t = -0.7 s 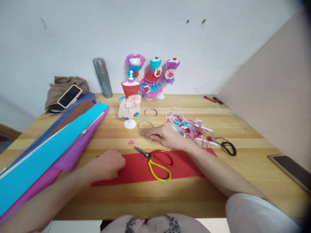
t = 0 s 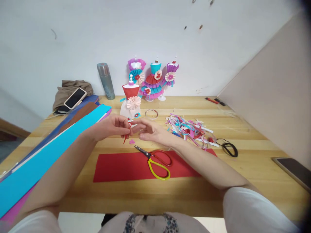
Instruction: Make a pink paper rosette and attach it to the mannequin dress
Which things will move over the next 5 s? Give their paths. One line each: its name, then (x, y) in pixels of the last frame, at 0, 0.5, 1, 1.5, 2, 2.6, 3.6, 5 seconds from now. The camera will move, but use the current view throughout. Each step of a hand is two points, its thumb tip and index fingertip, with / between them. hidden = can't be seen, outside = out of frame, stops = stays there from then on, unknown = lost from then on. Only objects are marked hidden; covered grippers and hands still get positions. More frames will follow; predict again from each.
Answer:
thin red paper strip: (127, 134) (128, 131) (128, 109) (130, 96) (131, 97) stops
left hand: (133, 134)/(125, 134) (135, 130)/(127, 128) (130, 112)/(126, 118) (126, 99)/(122, 98) (122, 97)/(125, 99) (119, 100)/(127, 101) (118, 102)/(124, 102) (124, 99)/(124, 101)
right hand: (137, 138)/(129, 125) (136, 129)/(134, 123) (140, 109)/(137, 109) (140, 91)/(136, 95) (143, 93)/(137, 96) (143, 94)/(138, 97) (143, 91)/(136, 95) (142, 95)/(140, 97)

